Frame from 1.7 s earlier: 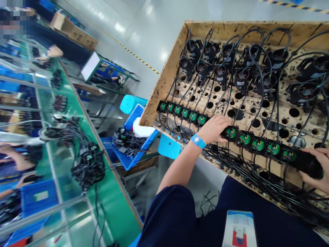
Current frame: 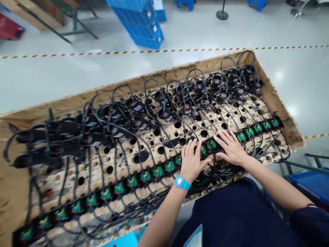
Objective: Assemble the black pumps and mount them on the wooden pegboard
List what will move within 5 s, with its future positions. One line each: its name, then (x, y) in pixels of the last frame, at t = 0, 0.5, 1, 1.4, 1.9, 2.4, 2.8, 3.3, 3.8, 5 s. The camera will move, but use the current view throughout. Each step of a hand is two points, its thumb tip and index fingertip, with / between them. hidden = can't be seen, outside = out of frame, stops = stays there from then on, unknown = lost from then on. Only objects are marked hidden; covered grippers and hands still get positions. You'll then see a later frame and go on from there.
wooden pegboard tray loaded with black pumps: (149, 148) (149, 148) (149, 148) (149, 148) (149, 148) (149, 148) (149, 148) (149, 148) (149, 148) (190, 137)
bundle of black power cables: (216, 175) (216, 175) (252, 154) (244, 170) (241, 174) (235, 166) (227, 171) stops
left hand: (211, 159)/(202, 143) (262, 188)/(252, 175) (289, 164)/(288, 170) (246, 191)/(235, 190) (235, 194)/(224, 193) (223, 184)/(206, 169) (270, 133)/(265, 125) (260, 119)/(259, 118) (270, 125)/(264, 121) (225, 182)/(220, 176)
right hand: (221, 151)/(218, 135) (259, 133)/(255, 122) stops

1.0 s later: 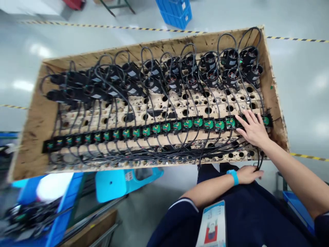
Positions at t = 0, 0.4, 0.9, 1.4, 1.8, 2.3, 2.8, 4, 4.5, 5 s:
wooden pegboard tray loaded with black pumps: (157, 110) (157, 110) (157, 110) (157, 110) (157, 110) (157, 110) (157, 110) (166, 117) (139, 127) (132, 135)
bundle of black power cables: (234, 152) (218, 164) (210, 166) (203, 154) (186, 153) stops
left hand: (264, 173)/(262, 179) (205, 181)/(196, 177) (194, 179)/(187, 176) (186, 166)/(176, 148) (249, 132)/(248, 123) (249, 116)/(249, 115) (253, 124)/(249, 119) (190, 166)/(187, 159) (104, 179)/(105, 175) outside

